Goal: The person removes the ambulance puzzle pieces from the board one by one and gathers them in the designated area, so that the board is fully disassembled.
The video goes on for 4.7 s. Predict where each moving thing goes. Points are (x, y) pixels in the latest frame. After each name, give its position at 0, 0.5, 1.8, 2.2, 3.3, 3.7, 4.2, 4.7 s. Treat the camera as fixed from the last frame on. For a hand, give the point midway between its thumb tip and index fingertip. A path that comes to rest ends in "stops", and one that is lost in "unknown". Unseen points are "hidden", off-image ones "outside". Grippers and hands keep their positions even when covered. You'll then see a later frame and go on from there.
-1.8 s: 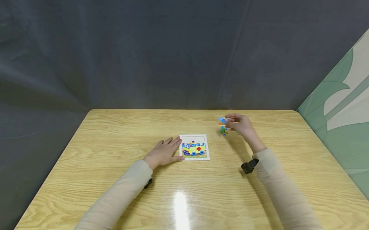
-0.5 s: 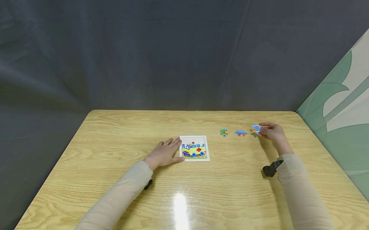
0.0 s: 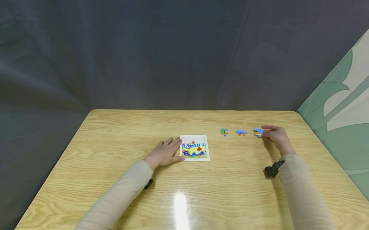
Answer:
right hand: (267, 130) (264, 131) (259, 126) (238, 123) (200, 137) (195, 143) (193, 147) (191, 149)

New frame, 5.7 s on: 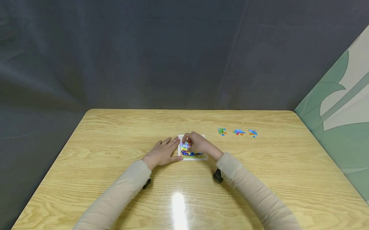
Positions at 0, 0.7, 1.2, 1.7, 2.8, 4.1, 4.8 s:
ambulance windshield puzzle piece: (185, 146) (185, 146) (186, 146) (185, 146) (185, 147) (199, 140) (215, 142)
right hand: (190, 148) (190, 148) (190, 148) (190, 146) (189, 143) (207, 139) (222, 139)

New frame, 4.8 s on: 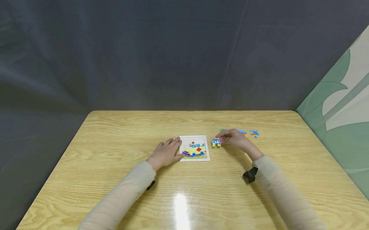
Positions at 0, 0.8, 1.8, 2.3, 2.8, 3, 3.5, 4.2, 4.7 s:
ambulance windshield puzzle piece: (216, 142) (226, 142) stops
right hand: (224, 140) (233, 140) (234, 140) (233, 139) (218, 139) (212, 141) (202, 145) (197, 147) (197, 148)

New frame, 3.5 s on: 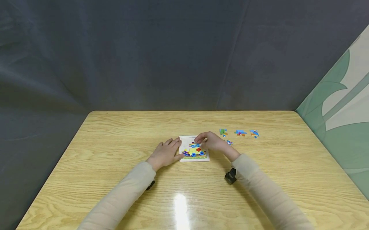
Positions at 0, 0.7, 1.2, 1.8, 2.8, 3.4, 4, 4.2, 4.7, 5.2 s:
yellow puzzle piece with siren: (193, 146) (193, 146) (193, 146) (192, 146) (192, 145) (203, 139) (221, 137) (225, 137) (234, 139) (240, 141)
right hand: (202, 145) (197, 147) (197, 148) (196, 147) (199, 142) (210, 137) (227, 134) (232, 134) (241, 135) (247, 136)

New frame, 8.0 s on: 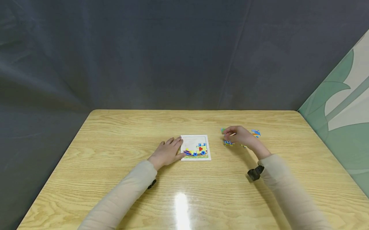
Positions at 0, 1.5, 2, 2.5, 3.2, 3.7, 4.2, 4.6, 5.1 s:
red cross puzzle piece: (202, 146) (202, 146) (202, 146) (202, 146) (201, 146) (203, 145) (212, 139) (225, 137) (241, 136)
right hand: (228, 137) (206, 148) (206, 148) (206, 148) (205, 147) (209, 143) (219, 138) (232, 134) (248, 134)

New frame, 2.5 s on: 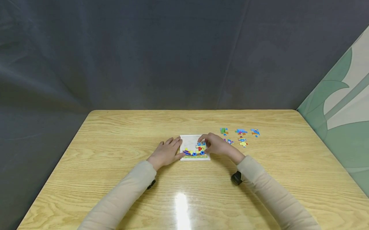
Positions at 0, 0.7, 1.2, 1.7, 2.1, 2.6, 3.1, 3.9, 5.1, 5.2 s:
red cross puzzle piece: (201, 146) (200, 146) (202, 144) (211, 139) (225, 137) (241, 136) (252, 137) (259, 141) stops
right hand: (205, 148) (204, 147) (209, 143) (219, 137) (231, 134) (247, 133) (260, 135) (265, 140) (266, 141) unknown

